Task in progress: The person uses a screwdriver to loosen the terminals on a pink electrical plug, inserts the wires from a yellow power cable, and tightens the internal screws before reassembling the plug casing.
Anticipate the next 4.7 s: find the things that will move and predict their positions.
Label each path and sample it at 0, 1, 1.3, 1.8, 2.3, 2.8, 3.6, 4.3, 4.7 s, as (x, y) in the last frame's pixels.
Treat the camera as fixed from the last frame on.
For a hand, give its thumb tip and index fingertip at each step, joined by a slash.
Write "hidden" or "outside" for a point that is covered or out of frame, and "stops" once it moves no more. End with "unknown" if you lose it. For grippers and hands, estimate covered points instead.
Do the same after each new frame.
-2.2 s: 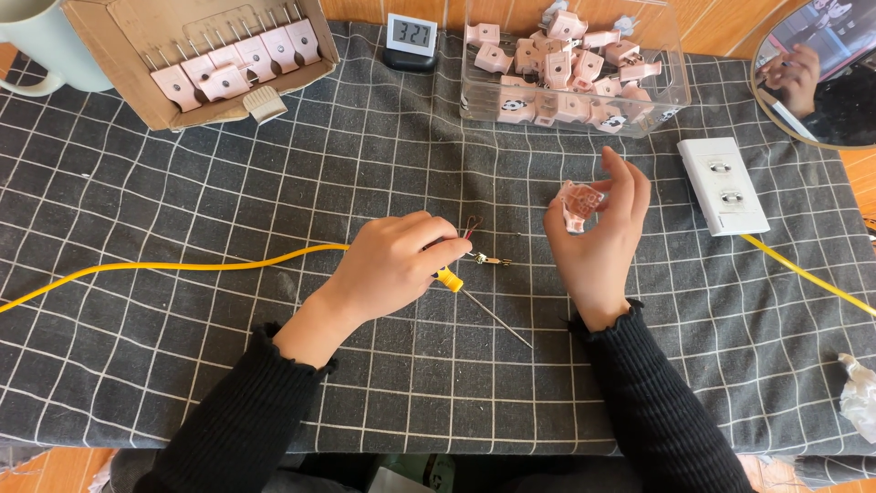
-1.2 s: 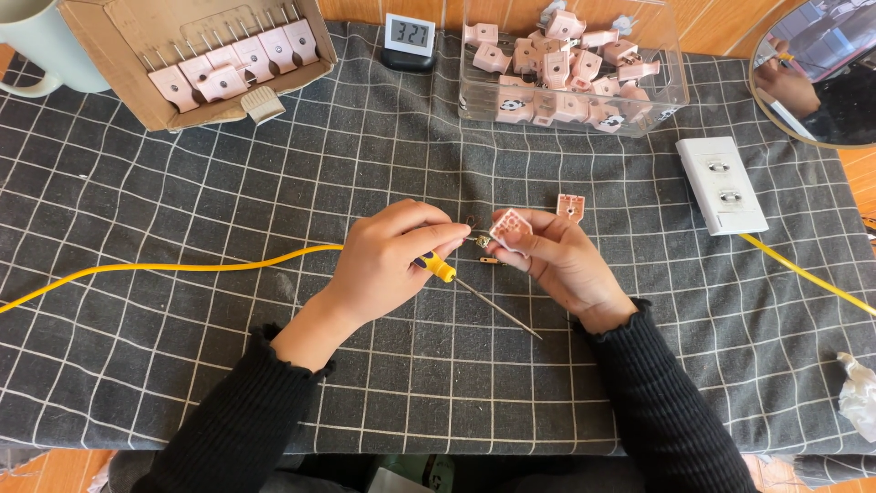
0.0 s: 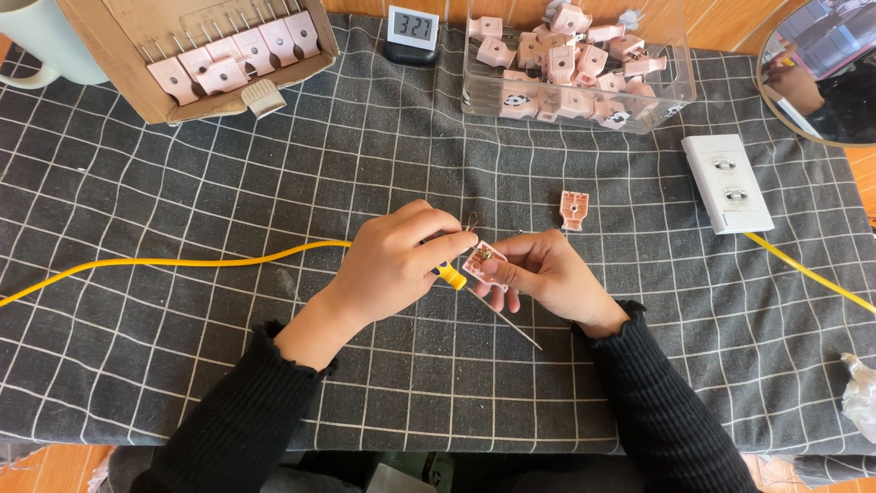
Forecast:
yellow-handled screwdriver: (456, 279) (463, 228) (458, 227) (465, 219) (462, 221) (463, 224) (441, 271) (433, 267) (434, 263)
pink plug base half: (486, 263) (548, 198) (544, 200) (543, 202) (538, 204) (538, 205) (519, 216) (495, 246) (489, 256)
metal plug prong: (482, 253) (548, 177) (543, 179) (542, 181) (534, 185) (534, 186) (516, 193) (490, 218) (479, 232)
metal plug prong: (496, 256) (496, 256) (496, 256) (496, 256) (496, 256) (496, 256) (487, 245) (478, 239) (476, 249)
left hand: (442, 248)/(471, 243) (461, 235)/(467, 217) (450, 223)/(457, 222) (453, 229)/(465, 230) (461, 232)/(467, 213) (449, 230)/(461, 249) (461, 250)/(471, 239) (464, 239)/(476, 235) (461, 240)/(472, 238)
right hand: (479, 267)/(468, 271) (543, 200)/(547, 188) (537, 202)/(540, 193) (534, 204)/(535, 197) (532, 207)/(537, 192) (532, 208)/(537, 192) (517, 212)/(496, 224) (493, 236)/(481, 260) (485, 251)/(479, 275)

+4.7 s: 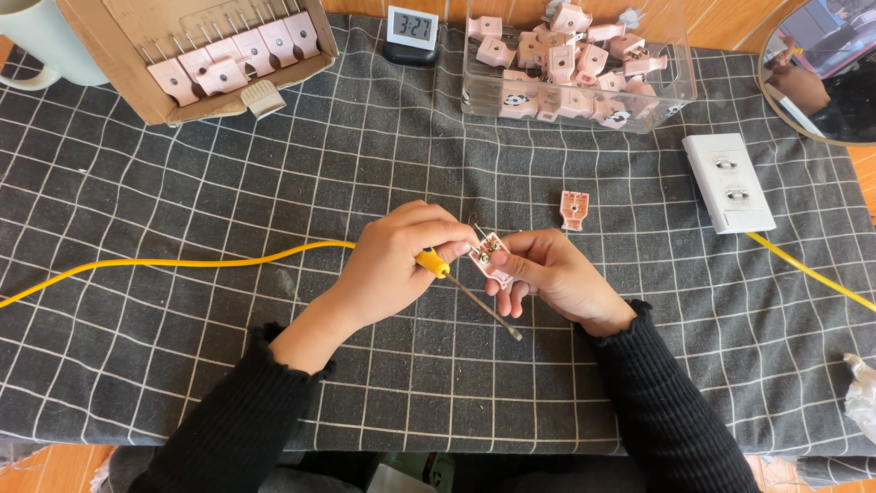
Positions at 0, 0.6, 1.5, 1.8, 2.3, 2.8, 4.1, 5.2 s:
yellow-handled screwdriver: (437, 266) (439, 268) (464, 232) (462, 232) (463, 221) (461, 217) (468, 201) (468, 201)
pink plug base half: (491, 257) (502, 264) (560, 202) (553, 207) (551, 205) (551, 205) (513, 217) (493, 238)
pink plug cover half: (574, 208) (574, 208) (574, 208) (574, 208) (574, 208) (574, 208) (489, 243) (477, 242)
metal plug prong: (482, 234) (488, 240) (570, 180) (559, 185) (557, 182) (555, 181) (520, 191) hidden
metal plug prong: (479, 252) (481, 253) (558, 177) (549, 181) (547, 181) (545, 181) (505, 193) hidden
left hand: (463, 242)/(475, 240) (464, 244)/(476, 238) (465, 238)/(469, 224) (458, 231)/(466, 226) (450, 229)/(467, 234) (449, 228)/(470, 230) (478, 268)/(480, 211) (486, 270)/(484, 215)
right hand: (488, 253)/(481, 277) (496, 264)/(492, 283) (547, 202)/(545, 202) (543, 205)/(543, 211) (542, 204)/(537, 219) (542, 203)/(536, 224) (509, 214)/(491, 231) (504, 228)/(467, 225)

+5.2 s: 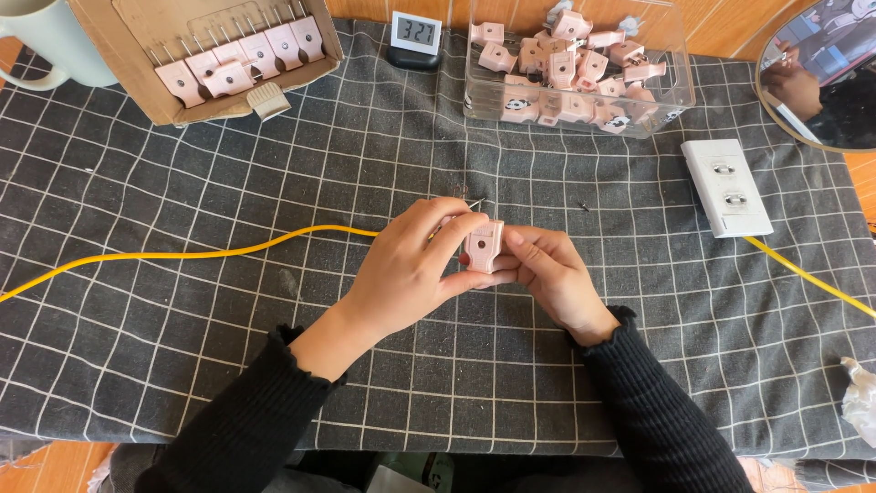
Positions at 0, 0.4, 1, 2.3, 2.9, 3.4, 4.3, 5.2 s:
pink plug base half: (495, 242) (497, 238) (504, 225) (503, 224) (485, 239) (469, 232) (470, 237) (482, 252)
pink plug cover half: (480, 246) (490, 240) (500, 228) (497, 226) (477, 241) (464, 237) (470, 244) (474, 254)
left hand: (488, 274)/(487, 219) (494, 286)/(494, 225) (468, 240)/(465, 199) (442, 260)/(444, 262) (475, 253)/(467, 225) (479, 247)/(468, 219) (478, 251)/(473, 218) (485, 260)/(485, 229)
right hand: (507, 232)/(470, 230) (488, 241)/(479, 227) (496, 228)/(502, 205) (490, 242)/(486, 220) (470, 266)/(463, 235) (475, 262)/(469, 230) (491, 239)/(489, 243) (492, 237)/(472, 252)

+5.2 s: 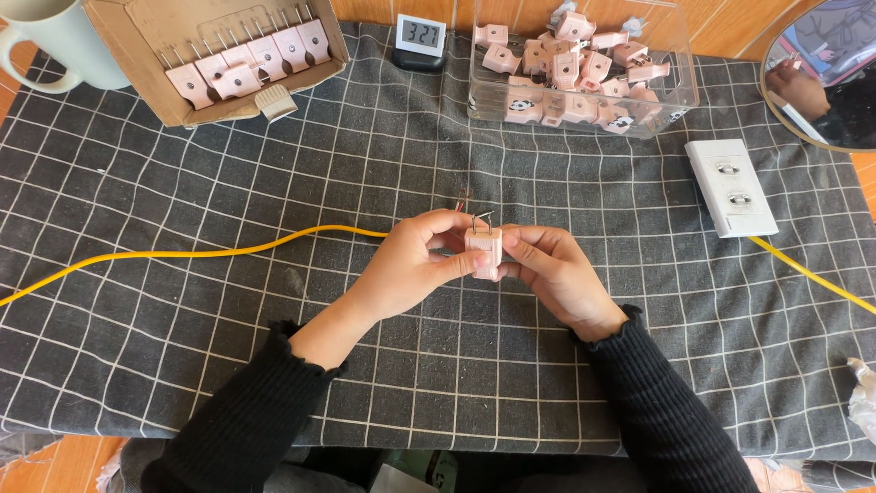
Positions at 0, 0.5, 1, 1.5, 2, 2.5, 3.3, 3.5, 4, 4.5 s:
yellow-handled screwdriver: hidden hidden (430, 237) (441, 198) (461, 228) (463, 235) (459, 223) stops
pink plug base half: (487, 251) (486, 242) (550, 197) (560, 189) (555, 192) (551, 193) (550, 196) stops
pink plug cover half: (479, 253) (477, 245) (546, 198) (554, 190) (550, 193) (544, 196) (537, 197) (533, 198) stops
left hand: (490, 259)/(490, 228) (484, 250)/(484, 219) (410, 257)/(427, 221) (446, 209)/(439, 188) (459, 235)/(463, 219) (465, 237)/(463, 227) (458, 228)/(457, 213) (452, 230)/(476, 237) (455, 225)/(456, 215) (452, 222)/(464, 212)
right hand: (497, 236)/(477, 251) (476, 272)/(478, 248) (539, 213)/(537, 206) (549, 202)/(547, 195) (544, 205)/(543, 195) (534, 210)/(540, 200) (525, 215)/(548, 203) stops

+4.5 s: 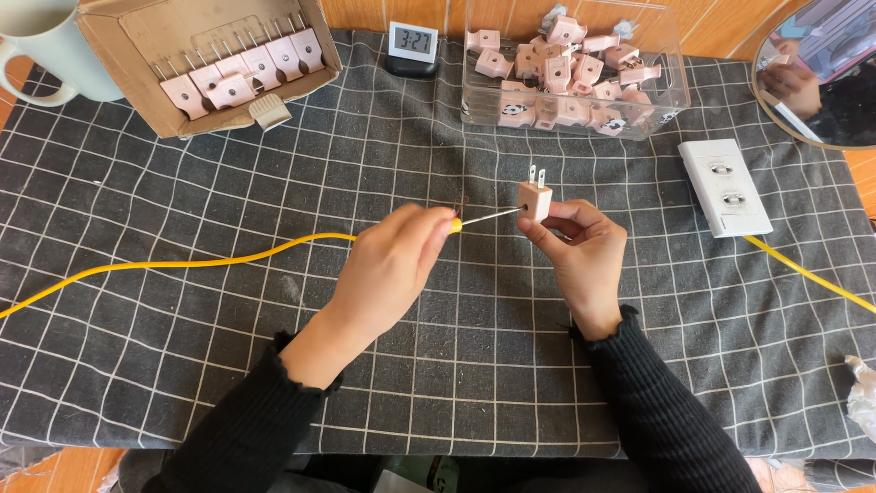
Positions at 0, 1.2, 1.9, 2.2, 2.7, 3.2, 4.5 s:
yellow-handled screwdriver: (453, 226) (457, 235) (461, 229) (462, 226) (465, 237) (467, 244) (460, 232)
pink plug base half: (539, 203) (548, 202) (540, 202) (558, 187) stops
pink plug cover half: (527, 204) (535, 203) (529, 203) (554, 190) (559, 194) (556, 196) (557, 189)
left hand: (447, 227)/(459, 216) (454, 239)/(455, 220) (452, 242)/(477, 246) (443, 233)/(475, 220) (466, 250)/(472, 236) (455, 234)/(478, 267) (464, 247)/(470, 227)
right hand: (518, 222)/(538, 209) (524, 223)/(546, 212) (524, 220)/(536, 211) (549, 202)/(549, 193) (554, 202)/(551, 191) (545, 211)/(562, 192) (549, 199)/(550, 185)

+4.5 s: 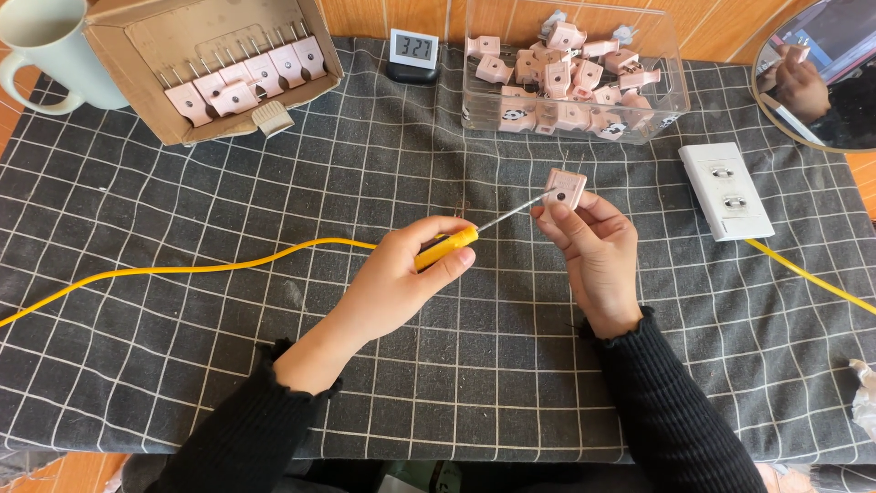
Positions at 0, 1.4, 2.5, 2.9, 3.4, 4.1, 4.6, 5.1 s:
pink plug base half: (567, 190) (545, 203) (559, 193) (557, 195) (554, 199) stops
pink plug cover half: (561, 193) (533, 205) (553, 196) (546, 198) (542, 200) stops
metal plug prong: hidden (546, 181) (560, 173) (565, 169) (560, 175) stops
metal plug prong: hidden (538, 177) (548, 169) (552, 166) (549, 170) stops
left hand: (469, 252)/(474, 232) (448, 233)/(470, 218) (460, 246)/(477, 236) (450, 243)/(474, 243) (451, 235)/(473, 233) (449, 231)/(466, 219) (462, 241)/(484, 230) (455, 238)/(465, 221)
right hand: (553, 203)/(554, 189) (526, 223)/(548, 209) (548, 212)/(546, 206) (536, 216)/(551, 203) (529, 219)/(552, 206) (526, 216)/(549, 205) stops

